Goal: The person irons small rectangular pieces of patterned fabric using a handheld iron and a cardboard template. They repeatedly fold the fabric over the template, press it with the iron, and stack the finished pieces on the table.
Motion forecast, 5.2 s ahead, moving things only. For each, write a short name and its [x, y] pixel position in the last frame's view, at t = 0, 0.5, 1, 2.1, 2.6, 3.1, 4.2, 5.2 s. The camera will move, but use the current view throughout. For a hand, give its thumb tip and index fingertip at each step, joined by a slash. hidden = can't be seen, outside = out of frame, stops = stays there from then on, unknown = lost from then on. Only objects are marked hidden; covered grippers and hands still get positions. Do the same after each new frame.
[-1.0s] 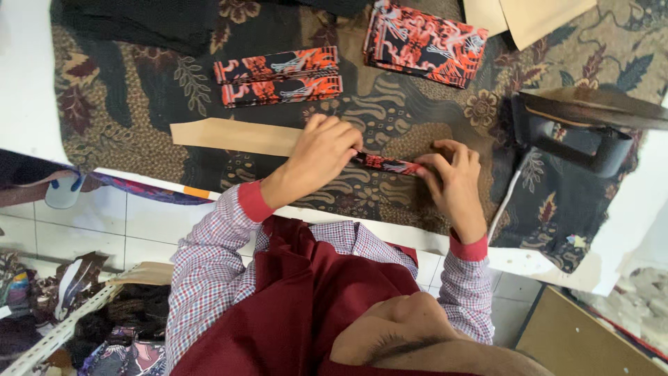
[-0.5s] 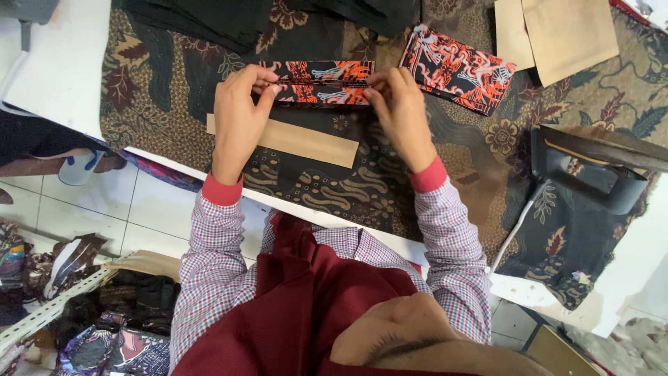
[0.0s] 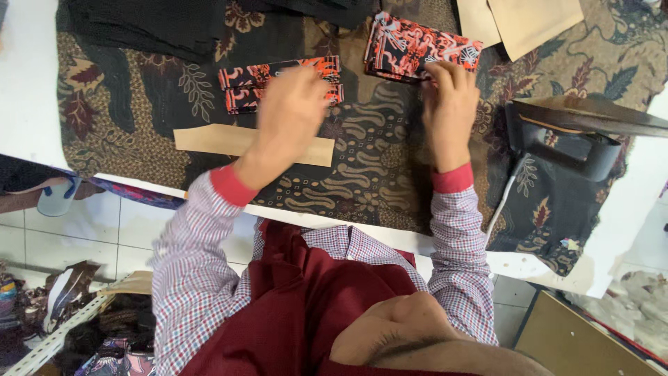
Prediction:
tan cardboard template strip: [253, 144] [253, 144] [253, 144] [270, 163] [377, 175] stops
orange and black fabric rectangle: [424, 49] [428, 55] [430, 55] [397, 176] stops
left hand: [324, 103]/[323, 93] [389, 63]/[392, 58] [404, 42]/[401, 39] [303, 162]/[303, 155] [353, 165]/[358, 154] [342, 162]/[341, 151] [380, 189]/[379, 180] [378, 176]/[403, 164]
right hand: [425, 85]/[427, 67] [441, 89]/[448, 69] [433, 85]/[450, 65] [413, 204]/[423, 190] [438, 194]/[449, 186] [432, 186]/[458, 179] [421, 197]/[427, 193] [423, 192]/[432, 164]

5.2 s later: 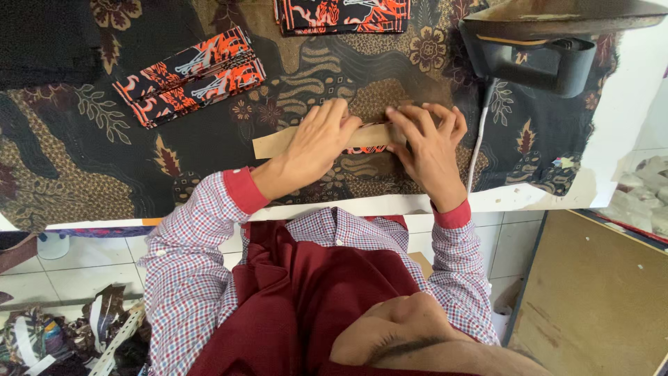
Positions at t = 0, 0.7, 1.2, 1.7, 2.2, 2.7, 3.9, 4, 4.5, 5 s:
tan cardboard template strip: [332, 139] [332, 143] [331, 140] [329, 143] [322, 143] [325, 144] [329, 143] [330, 144] [319, 144] [325, 142]
gray clothes iron: [546, 42] [546, 42] [439, 137] [394, 142] [362, 123] [384, 127] [425, 158] [419, 165] [355, 160] [528, 72]
left hand: [335, 142]/[357, 121] [346, 147]/[362, 121] [345, 146]/[360, 120] [328, 161]/[326, 148] [309, 162]/[305, 151] [309, 135]/[305, 127] [312, 155]/[306, 150] [312, 155]/[304, 149] [285, 144]/[282, 131] [286, 148]/[282, 130]
right hand: [390, 146]/[390, 112] [460, 108]/[496, 100] [458, 147]/[467, 143] [387, 149]/[416, 138] [345, 133]/[375, 119] [371, 134]/[400, 126] [423, 175]/[436, 155] [417, 180]/[428, 162] [342, 176]/[360, 163] [529, 85]/[533, 69]

